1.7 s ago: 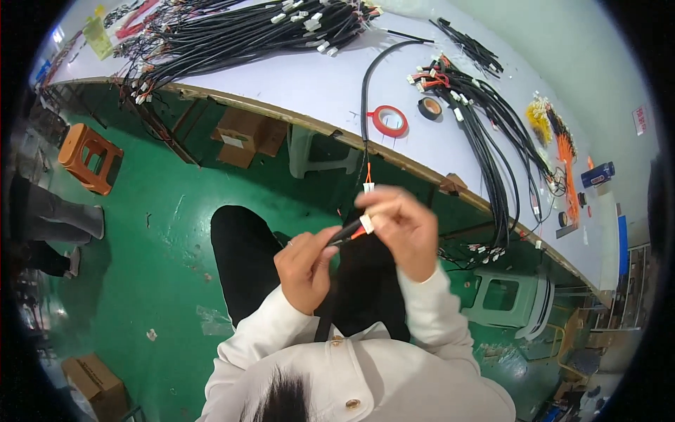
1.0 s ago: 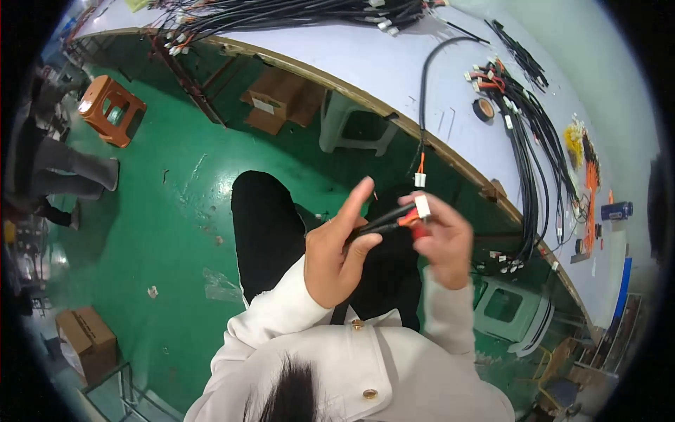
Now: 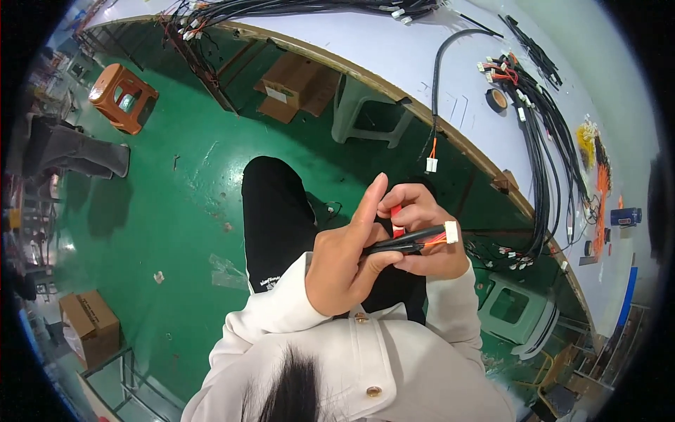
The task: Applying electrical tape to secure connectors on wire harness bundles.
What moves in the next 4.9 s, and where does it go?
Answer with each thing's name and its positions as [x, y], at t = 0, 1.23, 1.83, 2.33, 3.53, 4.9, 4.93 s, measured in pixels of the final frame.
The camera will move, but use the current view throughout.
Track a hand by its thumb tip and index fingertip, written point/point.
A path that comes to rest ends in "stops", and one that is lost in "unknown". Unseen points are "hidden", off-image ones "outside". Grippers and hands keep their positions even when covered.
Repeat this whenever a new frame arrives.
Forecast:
black wire harness with white connectors: [392, 244] [393, 217] [372, 221] [369, 228] [366, 221] [374, 231] [376, 233]
red tape roll: [398, 220] [389, 248] [401, 255] [402, 221] [396, 225] [373, 197] [370, 203]
left hand: [393, 254]/[372, 176] [367, 230]/[376, 214] [356, 227]/[368, 212] [353, 234]/[366, 224] [354, 224]/[358, 217] [349, 245]/[369, 236] [349, 247]/[369, 239]
right hand: [395, 267]/[395, 223] [384, 275]/[385, 219] [416, 254]/[384, 229] [392, 260]/[406, 211] [388, 238]/[396, 232] [383, 228]/[388, 211] [384, 229]/[387, 217]

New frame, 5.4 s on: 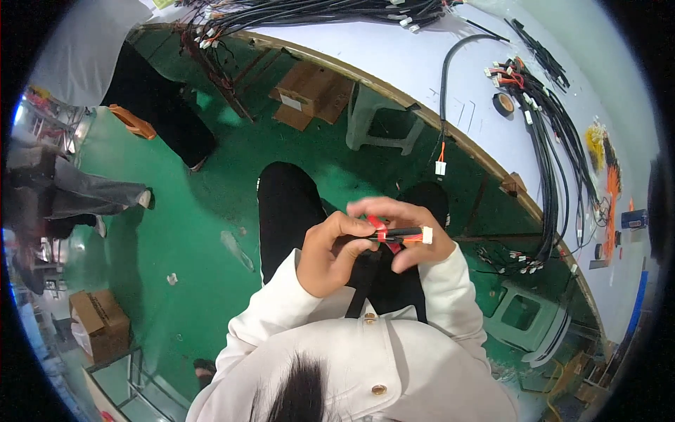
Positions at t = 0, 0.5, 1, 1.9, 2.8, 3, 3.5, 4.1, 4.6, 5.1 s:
black wire harness with white connectors: [394, 233] [357, 218] [339, 192] [370, 148] [363, 162] [360, 160] [366, 156] [378, 160] [400, 206] [426, 243]
red tape roll: [384, 234] hidden hidden [509, 140] stops
white zip tie: hidden hidden hidden hidden hidden hidden hidden [548, 53] [490, 168] [417, 234]
left hand: [364, 242]/[364, 234] [338, 210]/[336, 206] [337, 209]/[343, 191] [360, 153]/[371, 146] [362, 166]/[370, 156] [358, 167]/[364, 158] [363, 162]/[370, 155] [375, 167]/[384, 154] [391, 218]/[405, 197] [413, 255]/[422, 228]
right hand: [394, 266]/[370, 207] [357, 236]/[359, 230] [503, 134]/[511, 132] [511, 54]/[512, 56] [529, 56]/[528, 60] [528, 61]/[528, 63] [526, 77]/[528, 78] [551, 58]/[551, 58] [506, 175]/[496, 168] [430, 248]/[452, 227]

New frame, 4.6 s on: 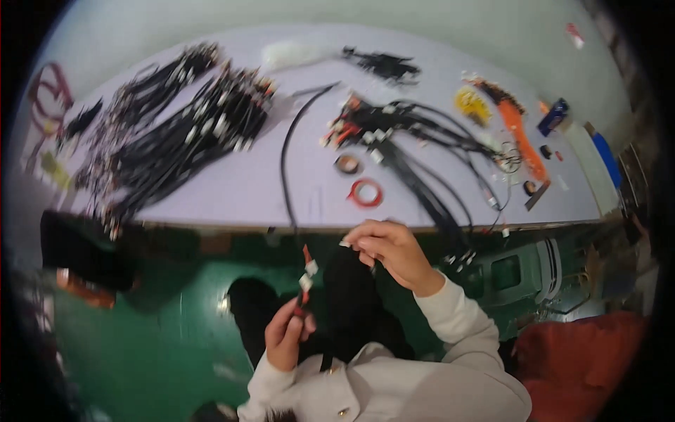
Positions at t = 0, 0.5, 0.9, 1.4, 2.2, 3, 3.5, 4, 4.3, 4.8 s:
black wire harness with white connectors: [301, 306] [335, 322] [329, 326] [330, 324] [327, 323] [330, 326] [339, 346] [333, 348] [344, 351] [329, 333]
white zip tie: [347, 244] [324, 319] [352, 342] [340, 333] [331, 330] [322, 322] [333, 336] [335, 340] [337, 344] [324, 325]
left hand: [298, 319]/[302, 296] [329, 335]/[329, 311] [325, 337]/[328, 322] [324, 335]/[327, 317] [323, 336]/[320, 319] [323, 338]/[324, 325] [333, 353]/[336, 342] [330, 352]/[334, 340] [335, 358]/[340, 350] [327, 341]/[319, 322]
right hand: [364, 239]/[353, 239] [339, 324]/[349, 299] [355, 333]/[351, 326] [345, 344]/[345, 337] [337, 339]/[342, 339] [357, 329]/[363, 328] [326, 329]/[330, 326] [328, 328]/[330, 326] [325, 332]/[332, 330] [323, 300]/[313, 295]

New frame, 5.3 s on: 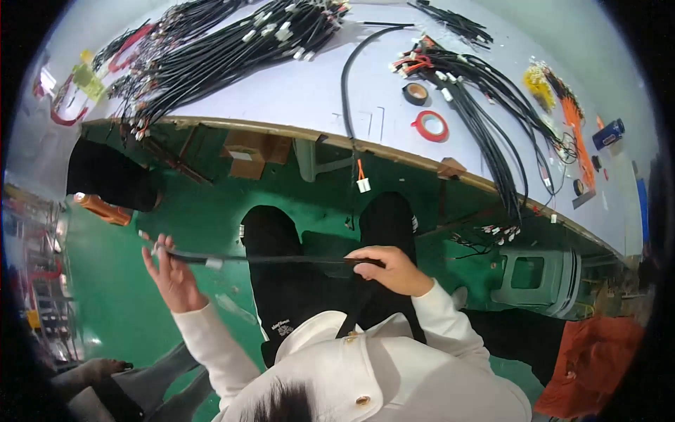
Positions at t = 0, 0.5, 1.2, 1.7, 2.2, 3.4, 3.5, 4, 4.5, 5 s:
black wire harness with white connectors: [274, 260] [325, 256] [366, 267] [373, 266] [352, 248] [364, 284] [364, 284] [357, 273] [274, 290] [362, 285]
black tape roll: [416, 94] [416, 94] [416, 94] [416, 94] [433, 144] [373, 281] [375, 283] [374, 279] [368, 251] [368, 267]
left hand: [166, 254]/[152, 243] [294, 266]/[293, 242] [354, 273]/[362, 266] [368, 272]/[374, 274] [348, 262]/[357, 246] [362, 289]/[356, 247] [362, 288]/[356, 247] [355, 278]/[360, 260] [353, 282]/[359, 272] [358, 285]/[355, 299]
right hand: [355, 271]/[347, 261] [375, 263]/[360, 243] [397, 264]/[390, 254] [432, 125]/[436, 100] [433, 162]/[418, 133] [379, 297]/[364, 271] [379, 299]/[366, 273] [376, 292]/[373, 266] [404, 271]/[385, 254] [368, 291]/[364, 250]

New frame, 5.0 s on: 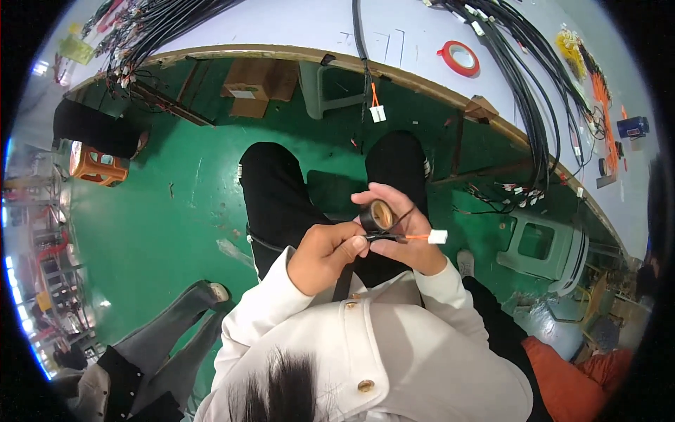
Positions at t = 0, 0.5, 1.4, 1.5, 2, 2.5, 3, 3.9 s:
black wire harness with white connectors: [369, 237] [369, 222] [368, 225] [272, 236] [368, 239] [368, 222] [332, 193] [320, 217]
black tape roll: [378, 216] [386, 246] [388, 248] [390, 220] [374, 216] hidden hidden [500, 86]
left hand: [364, 238]/[360, 253] [354, 229]/[358, 224] [347, 231]/[359, 219] [350, 234]/[365, 219] [361, 242]/[363, 251] [357, 225]/[358, 222] [327, 196]/[332, 203] [303, 220]/[313, 209]
right hand: [376, 245]/[373, 195] [388, 240]/[364, 235] [396, 238]/[368, 242] [417, 211]/[371, 235] [376, 252]/[370, 190] [371, 237]/[368, 222] [478, 167]/[469, 174] [344, 227]/[349, 214]

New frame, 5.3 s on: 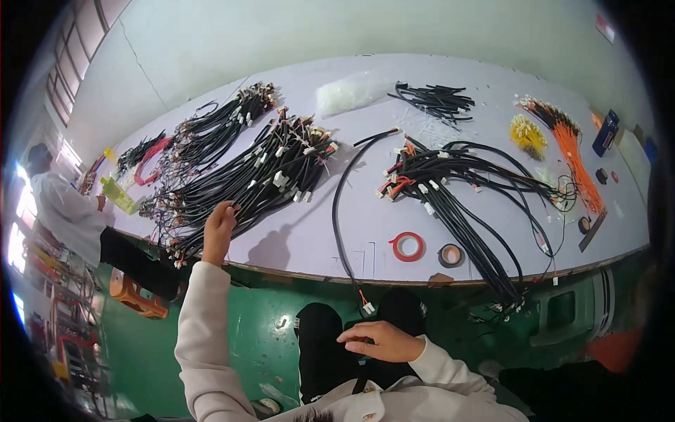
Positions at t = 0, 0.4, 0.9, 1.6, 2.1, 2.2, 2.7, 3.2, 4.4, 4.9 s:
black wire harness with white connectors: hidden hidden [482, 166] [544, 126] [368, 379] [372, 368] [340, 348] [336, 376] [334, 372] [331, 366]
left hand: [231, 210]/[236, 208] [200, 201]/[198, 192] [307, 278]/[311, 259] [353, 338]/[369, 324] [288, 365]/[317, 371] [261, 353]/[284, 359] [207, 352]/[213, 342] [232, 359]/[235, 358] [229, 355]/[235, 341] [230, 357]/[233, 348]
right hand: [351, 347]/[342, 339] [352, 340]/[340, 334] [442, 180]/[439, 175] [534, 189]/[526, 173] [405, 377]/[402, 365] [429, 365]/[427, 353] [437, 351]/[434, 347] [435, 352]/[431, 347] [447, 350]/[449, 347] [464, 336]/[466, 335]

